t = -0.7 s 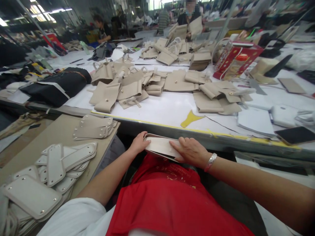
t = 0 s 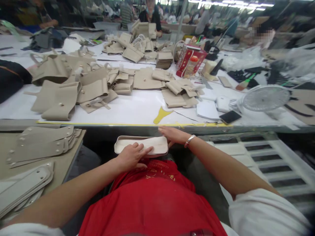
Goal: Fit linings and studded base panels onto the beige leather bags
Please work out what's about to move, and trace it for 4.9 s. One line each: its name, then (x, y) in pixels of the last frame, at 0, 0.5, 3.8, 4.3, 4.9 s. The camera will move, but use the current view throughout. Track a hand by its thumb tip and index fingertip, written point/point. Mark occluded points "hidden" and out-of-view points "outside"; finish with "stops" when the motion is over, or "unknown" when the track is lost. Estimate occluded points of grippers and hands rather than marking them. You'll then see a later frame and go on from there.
beige leather bag shell: (140, 154) (142, 153) (150, 152) (150, 152) (143, 154)
left hand: (147, 167)/(152, 148) (146, 166)/(155, 149) (117, 136)/(118, 147) (118, 139)/(113, 147) (118, 142)/(113, 150)

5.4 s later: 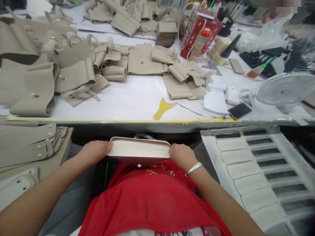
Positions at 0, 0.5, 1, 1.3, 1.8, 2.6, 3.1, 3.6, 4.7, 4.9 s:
beige leather bag shell: (140, 159) (143, 159) (145, 158) (145, 159) (144, 159) (144, 158) (145, 156) (143, 158) (138, 153) (137, 153)
left hand: (111, 145)/(107, 149) (102, 136)/(106, 151) (109, 145)/(109, 150) (112, 143)/(111, 151) (112, 143)/(107, 150) (106, 138)/(107, 149) (111, 144)/(108, 148) (114, 144)/(106, 147) (157, 171)/(160, 155) (156, 171)/(160, 155)
right hand: (174, 149)/(175, 153) (164, 149)/(172, 156) (172, 154)/(172, 157) (172, 153)/(173, 157) (168, 153)/(172, 157) (169, 154)/(172, 157) (171, 155)/(171, 155) unknown

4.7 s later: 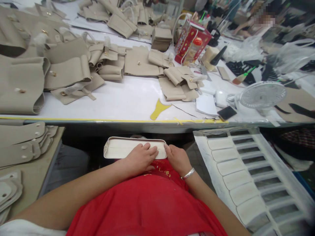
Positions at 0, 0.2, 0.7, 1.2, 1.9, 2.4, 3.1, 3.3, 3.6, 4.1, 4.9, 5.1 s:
beige leather bag shell: (135, 152) (135, 152) (135, 152) (136, 156) (137, 153) (142, 158) (141, 159) (141, 159) (139, 157) (137, 157) stops
cream bag lining: (134, 147) (134, 147) (134, 148) (135, 149) (136, 147) (143, 152) (142, 154) (142, 153) (140, 152) (138, 151) stops
left hand: (155, 169)/(158, 153) (154, 169)/(157, 153) (154, 167)/(157, 153) (105, 139)/(102, 142) (112, 146)/(106, 144) (147, 142)/(151, 142) unknown
right hand: (166, 145)/(168, 154) (167, 145)/(168, 153) (162, 148)/(168, 151) (159, 148)/(166, 155) (161, 148)/(168, 153) (161, 144)/(159, 142) (160, 145)/(160, 146) (158, 144)/(161, 145) (153, 143)/(158, 141) (141, 142)/(146, 139) (124, 142)/(129, 138) (138, 141)/(143, 139)

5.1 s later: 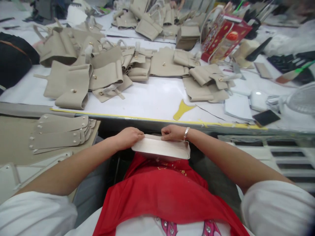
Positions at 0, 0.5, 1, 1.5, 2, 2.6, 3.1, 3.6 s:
beige leather bag shell: (160, 155) (159, 155) (160, 152) (160, 151) (160, 151) (159, 150) (159, 148) (159, 147)
left hand: (141, 140)/(146, 139) (166, 162)/(168, 160) (167, 159)/(167, 157) (167, 158)/(167, 157) (168, 155)/(165, 156) (166, 154)/(166, 154) (168, 151)/(165, 154) (159, 148)/(156, 150)
right hand: (163, 139)/(168, 138) (183, 164)/(181, 163) (182, 161)/(181, 162) (181, 161)/(181, 162) (182, 159)/(191, 155) (179, 158)/(175, 162) (174, 153)/(169, 157) (168, 150)/(164, 155)

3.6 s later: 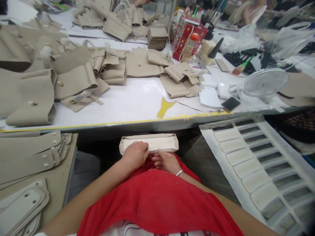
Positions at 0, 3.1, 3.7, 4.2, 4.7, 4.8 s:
beige leather bag shell: (149, 148) (154, 153) (155, 151) (153, 153) (158, 154) (157, 153)
cream bag lining: (149, 144) (154, 149) (154, 146) (150, 148) (159, 148) (159, 148)
yellow plastic scraper: (165, 108) (165, 108) (165, 103) (192, 116) (185, 146) (182, 144)
left hand: (149, 150)/(147, 152) (133, 161)/(139, 141) (130, 161)/(135, 139) (177, 161)/(176, 138) (178, 128)/(175, 130) (179, 126)/(176, 131)
right hand: (158, 149)/(155, 155) (180, 160)/(179, 168) (162, 108)/(169, 103) (192, 122)/(191, 116) (185, 140)/(188, 145) (181, 135)/(183, 141)

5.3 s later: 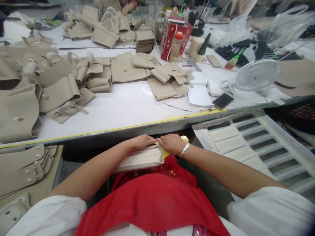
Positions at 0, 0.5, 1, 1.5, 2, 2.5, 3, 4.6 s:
beige leather bag shell: (139, 163) (137, 164) (136, 164) (133, 163) stops
cream bag lining: (140, 157) (138, 158) (137, 157) (131, 157) stops
yellow plastic scraper: (170, 149) (164, 147) (147, 140) (196, 171) (178, 167) (170, 166) (169, 167) (168, 141)
left hand: (158, 140)/(153, 148) (151, 144)/(150, 148) (132, 148)/(124, 133) (160, 168)/(157, 142) (158, 161)/(160, 140) (153, 160)/(160, 144) (166, 150)/(161, 137) (158, 166)/(156, 144)
right hand: (157, 140)/(162, 143) (150, 142)/(156, 144) (133, 138)/(142, 137) (182, 161)/(182, 162) (168, 164)/(166, 160) (164, 163)/(162, 161) (161, 163)/(161, 161) (164, 130)/(163, 131)

